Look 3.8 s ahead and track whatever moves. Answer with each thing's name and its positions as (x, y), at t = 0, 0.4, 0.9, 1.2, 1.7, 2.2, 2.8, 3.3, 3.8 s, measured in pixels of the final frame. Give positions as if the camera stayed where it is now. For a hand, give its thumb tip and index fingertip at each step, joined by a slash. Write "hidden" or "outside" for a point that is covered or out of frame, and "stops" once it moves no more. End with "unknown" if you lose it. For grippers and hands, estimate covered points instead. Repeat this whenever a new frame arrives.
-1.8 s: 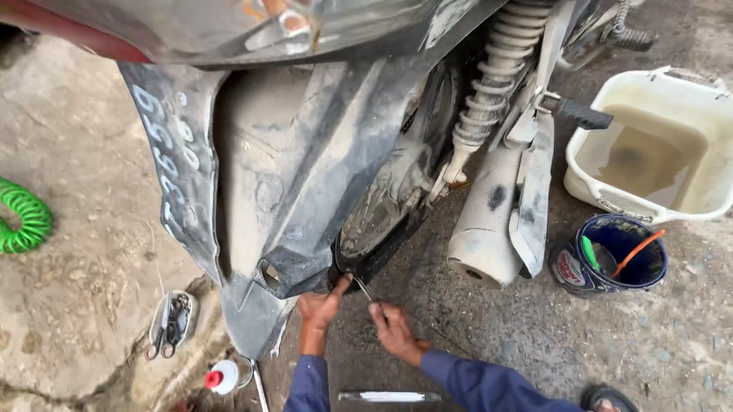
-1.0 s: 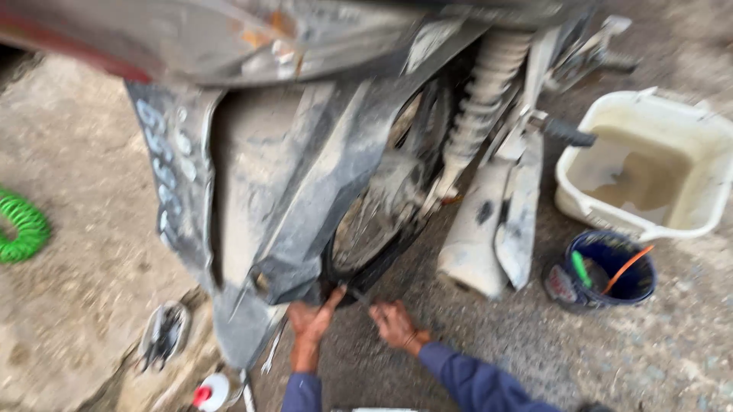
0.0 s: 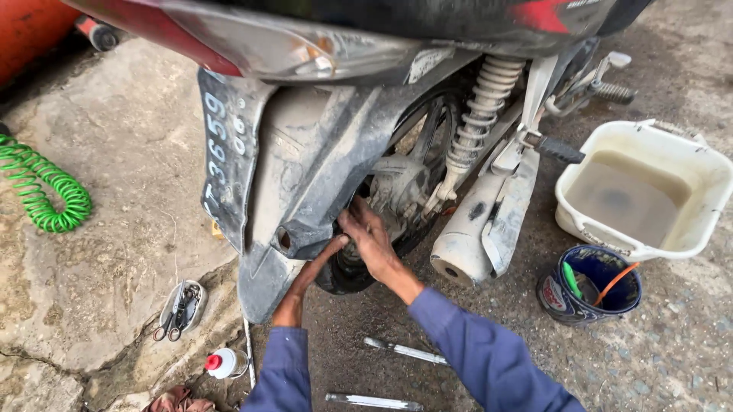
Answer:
metal tire lever: (405, 350) (405, 350) (405, 350) (405, 350) (405, 350) (405, 350) (398, 352) (403, 347) (436, 307)
motorcycle rear wheel with black tire: (395, 192) (391, 196) (390, 193) (394, 192) (403, 188) (399, 189) (390, 187) (394, 195) (403, 236)
left hand: (307, 229)/(323, 216) (290, 200)/(328, 193) (271, 220)/(308, 204) (279, 225)/(315, 207) (307, 219)/(340, 195) (306, 227)/(332, 205) (288, 245)/(316, 221) (298, 244)/(329, 222) (350, 259)/(340, 239)
right hand: (342, 219)/(348, 194) (345, 207)/(348, 187) (347, 210)/(346, 191) (342, 221)/(356, 197) (366, 158)/(380, 139) (346, 184)/(380, 153) (405, 357)/(402, 345) (401, 358)/(395, 342) (452, 310)/(453, 304)

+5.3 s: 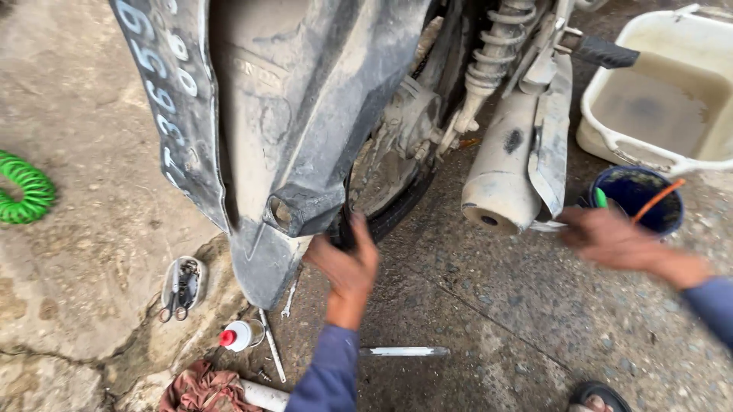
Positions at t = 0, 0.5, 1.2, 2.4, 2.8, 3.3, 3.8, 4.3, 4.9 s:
metal tire lever: (564, 227) (403, 210) (401, 208) (407, 201) (411, 219) (411, 254) (357, 275) (354, 272) (409, 251)
motorcycle rear wheel with black tire: (399, 143) (392, 130) (384, 139) (391, 131) (394, 137) (413, 156) (406, 157) (393, 149) (390, 139)
left hand: (371, 225)/(357, 201) (388, 252)/(375, 220) (382, 254)/(378, 220) (368, 240)/(348, 232) (371, 242)/(356, 233) (367, 255)/(362, 246) (346, 240)/(335, 230) (335, 238)/(327, 222) (331, 244)/(330, 213)
right hand: (569, 240)/(566, 223) (421, 213)/(421, 209) (410, 212)/(406, 205) (418, 206)/(405, 200) (412, 221)/(434, 221) (408, 253)/(427, 272) (357, 277)/(351, 298) (352, 279)/(353, 295) (414, 258)/(414, 252)

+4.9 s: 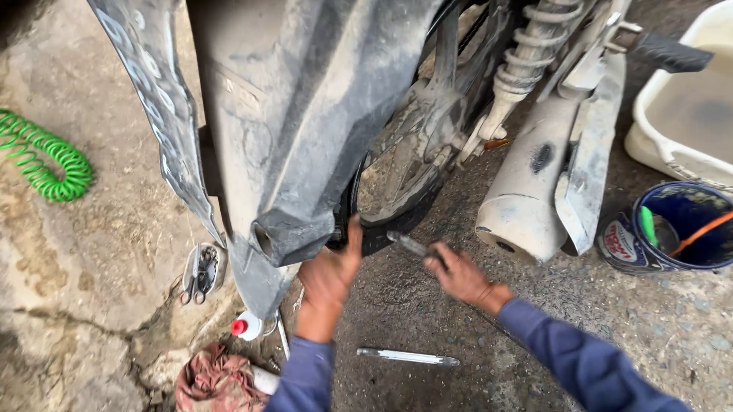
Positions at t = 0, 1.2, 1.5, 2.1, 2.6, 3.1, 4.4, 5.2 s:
metal tire lever: (426, 253) (420, 205) (423, 209) (424, 210) (418, 228) (423, 243) (368, 269) (388, 350)
motorcycle rear wheel with black tire: (412, 137) (407, 135) (407, 135) (413, 130) (412, 144) (420, 152) (417, 139) (416, 142)
left hand: (344, 243)/(345, 212) (386, 256)/(375, 228) (389, 264)/(381, 235) (371, 237)/(328, 221) (375, 245)/(355, 237) (375, 254)/(360, 268) (355, 242)/(354, 240) (358, 232)/(351, 221)
right hand: (431, 261)/(431, 255) (416, 218)/(413, 210) (411, 222)/(415, 211) (409, 226)/(426, 212) (413, 232)/(432, 230) (420, 243)/(447, 262) (366, 273)/(355, 290) (379, 304)/(392, 280)

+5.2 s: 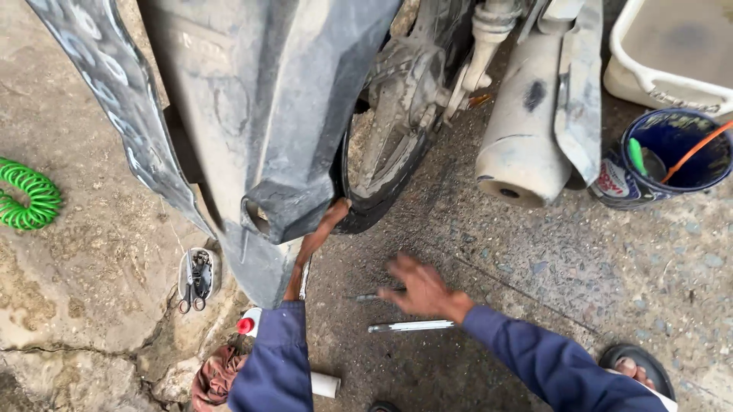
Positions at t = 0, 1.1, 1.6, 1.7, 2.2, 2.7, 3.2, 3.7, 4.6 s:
left hand: (351, 210)/(341, 201) (366, 218)/(337, 202) (361, 201)/(320, 204) (368, 203)/(331, 211) (369, 206)/(320, 204) (361, 205)/(334, 206) (364, 205)/(331, 202) (363, 204)/(322, 204) (360, 208)/(321, 206)
right hand: (383, 279)/(392, 253) (379, 223)/(378, 177) (432, 209)/(433, 183) (437, 204)/(438, 179) (439, 193)/(439, 174) (393, 169)/(384, 161) (391, 177)/(388, 171) (383, 176)/(386, 176) (404, 175)/(406, 177)

